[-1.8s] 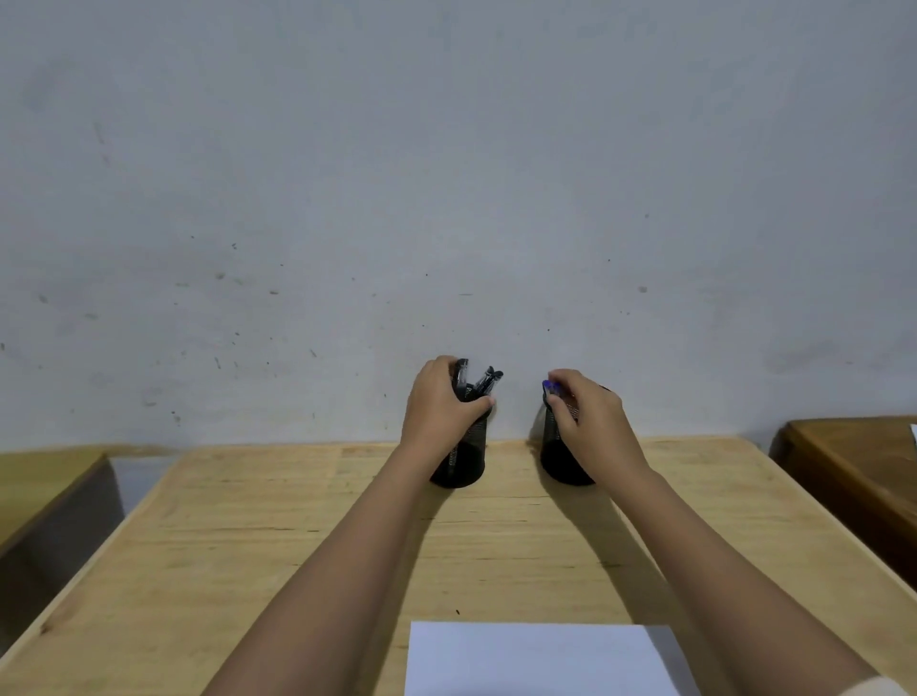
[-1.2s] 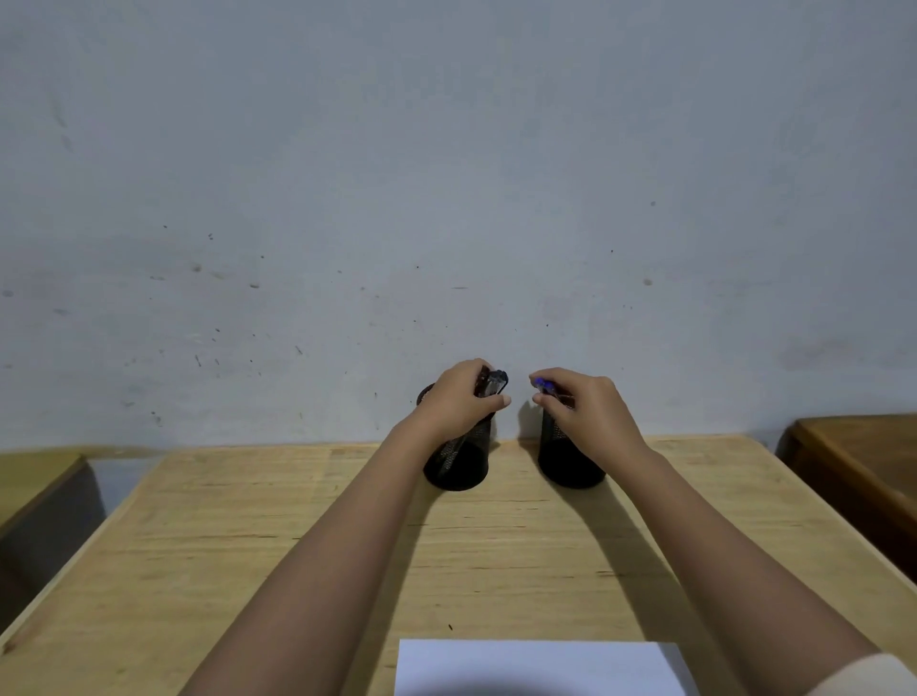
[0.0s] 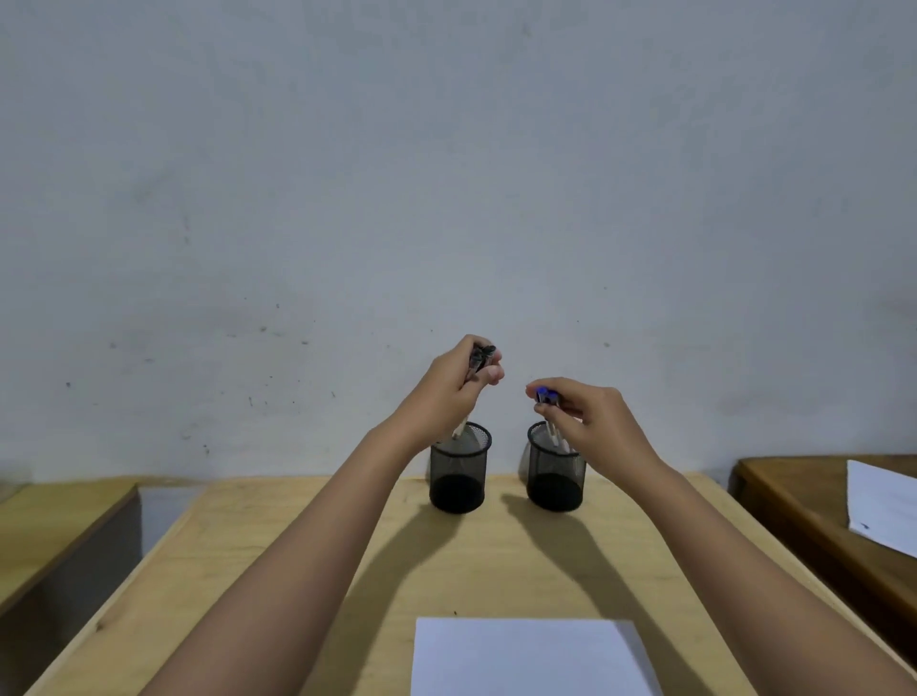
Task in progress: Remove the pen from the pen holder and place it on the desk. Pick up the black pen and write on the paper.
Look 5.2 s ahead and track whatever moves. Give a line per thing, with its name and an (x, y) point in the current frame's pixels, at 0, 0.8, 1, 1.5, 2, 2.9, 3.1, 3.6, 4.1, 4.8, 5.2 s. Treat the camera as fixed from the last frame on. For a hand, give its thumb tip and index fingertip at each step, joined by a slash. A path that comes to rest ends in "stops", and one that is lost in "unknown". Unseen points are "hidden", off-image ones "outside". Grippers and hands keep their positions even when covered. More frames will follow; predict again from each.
bunch of black pens: (470, 385) (438, 531) (440, 540) stops
pair of blue pens: (553, 418) (572, 537) (574, 540) (585, 547) stops
black gel pen: hidden hidden hidden (446, 577) (410, 568) (483, 535) (489, 535) (576, 529) (519, 563) (485, 577) (477, 576)
clear and black pen cap: hidden hidden hidden hidden hidden hidden hidden (321, 582) (367, 610) (353, 608) (353, 608)
left hand: (494, 364)/(498, 360) (484, 539)/(493, 527) (493, 564)/(495, 537) (439, 569)/(427, 515) (358, 617)/(336, 563) (421, 571)/(427, 551) (418, 568)/(427, 557) (314, 592)/(320, 585) (364, 602)/(359, 580) outside/(429, 624) outside/(433, 626)
right hand: (538, 408)/(527, 393) (534, 546)/(527, 544) (532, 556)/(524, 538) (492, 560)/(484, 526) (437, 575)/(429, 570) (469, 536)/(467, 533) (468, 538)/(466, 535) (543, 523)/(549, 525) (464, 559)/(475, 557) (436, 600)/(462, 597) (430, 602)/(455, 598)

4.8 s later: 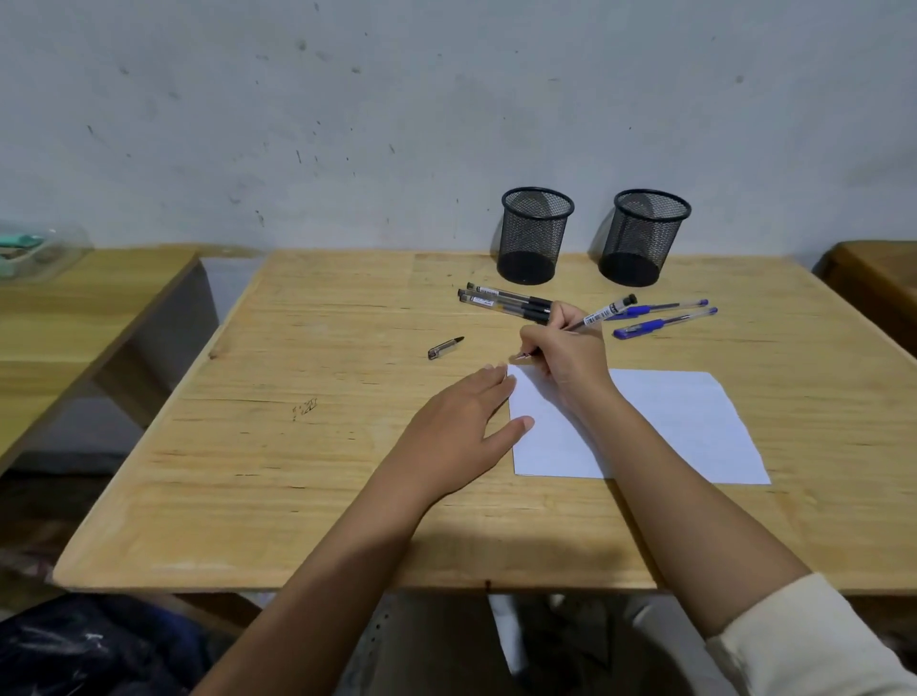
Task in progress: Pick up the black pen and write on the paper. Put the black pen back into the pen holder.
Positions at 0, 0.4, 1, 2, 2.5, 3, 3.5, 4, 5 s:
black gel pen: (577, 324) (568, 324) (564, 325) (568, 325) (570, 324) (599, 324) (624, 297) (645, 288) (645, 284)
clear and black pen cap: (446, 347) (446, 347) (446, 347) (446, 347) (446, 347) (446, 347) (451, 343) (522, 298) (556, 291)
left hand: (530, 413)/(518, 364) (530, 413)/(520, 366) (529, 412)/(519, 365) (528, 413)/(519, 367) (528, 412)/(519, 366) (528, 406)/(517, 357) (452, 341)/(450, 340) (521, 315)/(522, 292) (552, 306)/(551, 283)
right hand: (523, 346)/(554, 340) (516, 349)/(545, 342) (513, 350)/(541, 341) (518, 348)/(546, 343) (520, 349)/(538, 343) (539, 314)/(560, 312) (562, 306)/(571, 298) (577, 297)/(588, 290) (580, 295)/(593, 286)

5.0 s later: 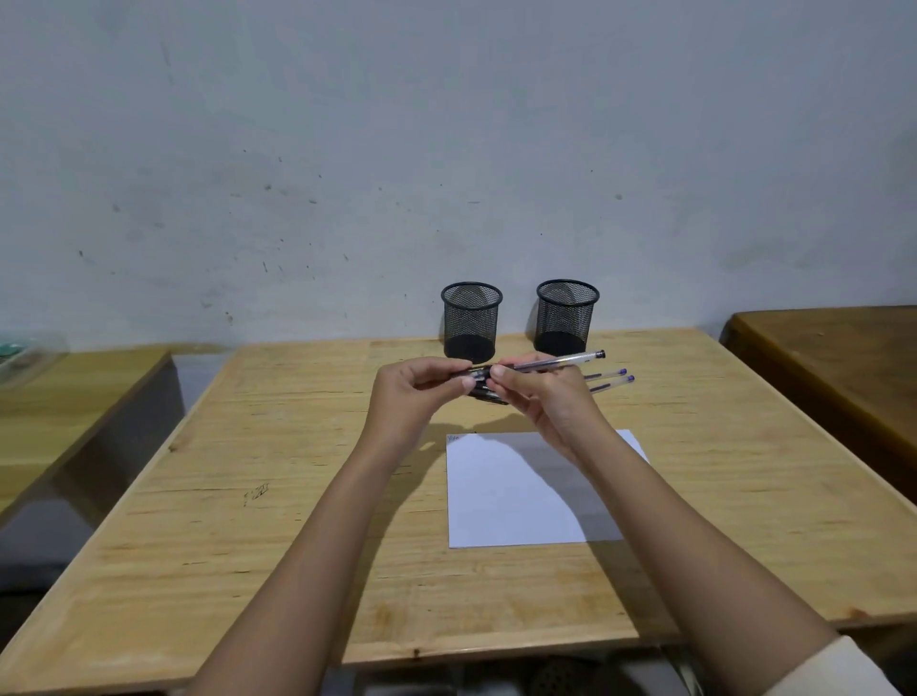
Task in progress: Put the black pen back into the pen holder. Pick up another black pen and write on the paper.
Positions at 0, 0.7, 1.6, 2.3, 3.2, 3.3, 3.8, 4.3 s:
black gel pen: (533, 366) (505, 315) (492, 303) (479, 310) stops
black gel pen: hidden hidden (464, 387) (449, 382) (485, 331) (488, 342) (483, 353) (561, 353)
left hand: (471, 386)/(468, 367) (484, 268)/(483, 254) (476, 301)/(462, 283) (411, 401)/(390, 370) (435, 363)/(451, 363) (436, 364)/(445, 357) (423, 371)/(430, 366) (370, 411)/(374, 403)
right hand: (492, 375)/(500, 368) (502, 346)/(501, 330) (484, 291)/(492, 275) (465, 383)/(461, 381) (461, 352)/(465, 347) (463, 354)/(471, 345) (455, 369)/(457, 358) (523, 359)/(535, 358)

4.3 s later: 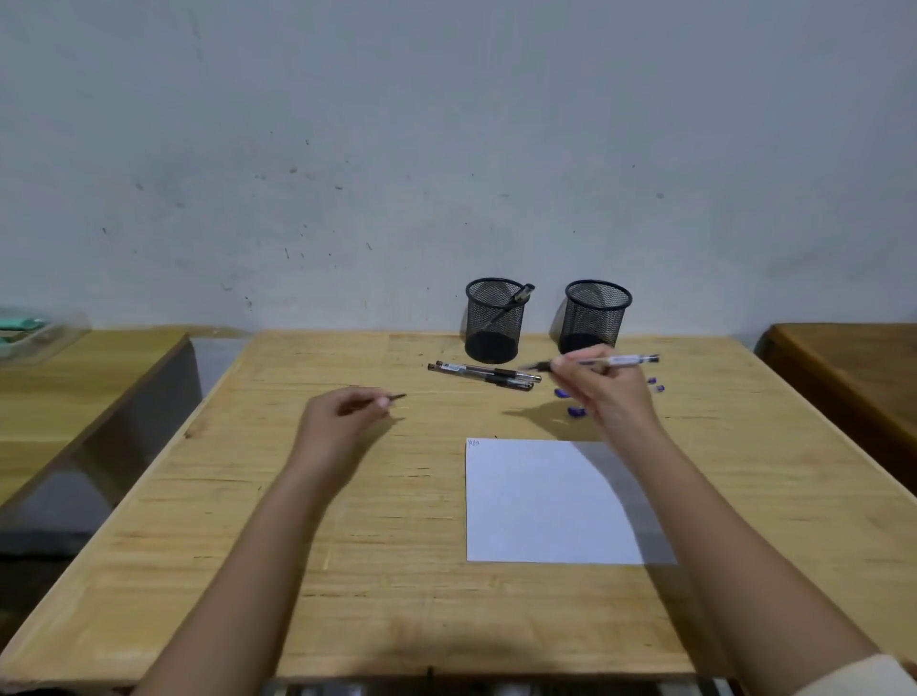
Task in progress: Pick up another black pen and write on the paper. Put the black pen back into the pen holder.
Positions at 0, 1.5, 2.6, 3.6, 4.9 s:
black gel pen: (593, 362) (528, 403) (532, 407) (532, 404) (566, 383)
clear and black pen cap: (388, 399) (413, 413) (413, 413) (413, 413) (473, 391)
left hand: (390, 410)/(394, 402) (473, 468)/(473, 439) (472, 468)/(474, 441) (473, 468)/(474, 439) (482, 405)/(481, 389)
right hand: (553, 365)/(566, 365) (482, 426)/(502, 420) (484, 429)/(500, 427) (489, 426)/(510, 427) (531, 383)/(530, 382)

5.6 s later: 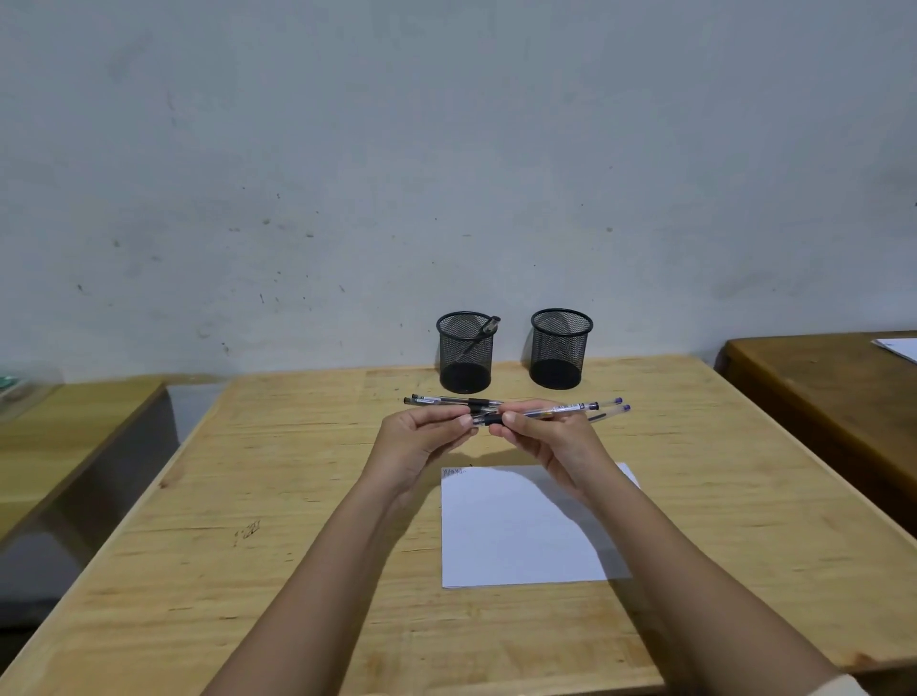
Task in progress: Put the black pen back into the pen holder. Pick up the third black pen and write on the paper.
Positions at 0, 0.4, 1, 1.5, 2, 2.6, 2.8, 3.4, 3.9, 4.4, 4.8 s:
black gel pen: (533, 413) (527, 404) (483, 373) (543, 314) (519, 311) (494, 326) (488, 326) (482, 336) stops
black gel pen: hidden hidden hidden (463, 402) (463, 402) (463, 402) (463, 402) (446, 402) (453, 376) (493, 381) (501, 386)
left hand: (470, 423)/(471, 410) (466, 419)/(466, 406) (462, 332)/(457, 312) (453, 336)/(435, 320) (473, 347)/(456, 317) (474, 346)/(458, 315) (474, 347)/(458, 315) (405, 433)/(377, 403) (404, 425)/(397, 418) (447, 398)/(448, 382) (440, 401)/(446, 391)
right hand: (502, 420)/(496, 410) (496, 415)/(490, 403) (490, 409)/(491, 394) (505, 317)/(513, 319) (494, 315)/(500, 312) (485, 319)/(489, 315) (486, 321)/(493, 322) (460, 406)/(456, 398) (454, 388)/(455, 379) (472, 395)/(476, 379) (469, 401)/(473, 387)

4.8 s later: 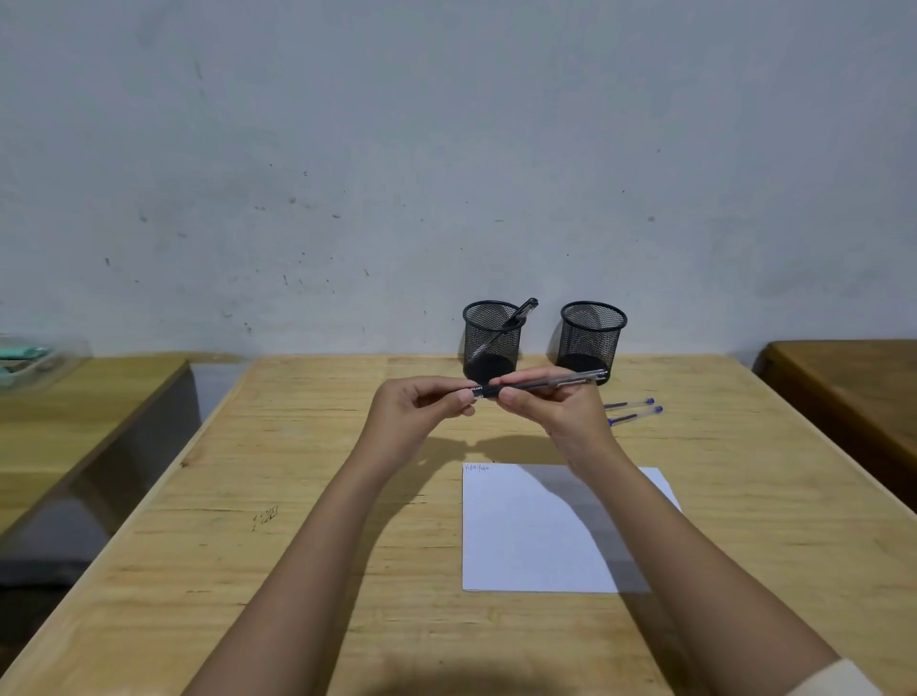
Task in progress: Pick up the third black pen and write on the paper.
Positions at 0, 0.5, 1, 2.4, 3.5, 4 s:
black gel pen: (533, 383) (594, 389) (541, 419) (540, 431) (539, 431) (555, 427)
clear and black pen cap: hidden (397, 429) (424, 442) (424, 457) stops
left hand: (466, 395)/(473, 385) (399, 440)/(401, 432) (426, 442)/(422, 433) (477, 499)/(478, 471) (477, 497)/(478, 469) (428, 442)/(420, 423)
right hand: (498, 398)/(502, 382) (553, 397)/(558, 388) (489, 439)/(503, 428) (494, 450)/(516, 447) (498, 449)/(520, 450) (499, 428)/(511, 420)

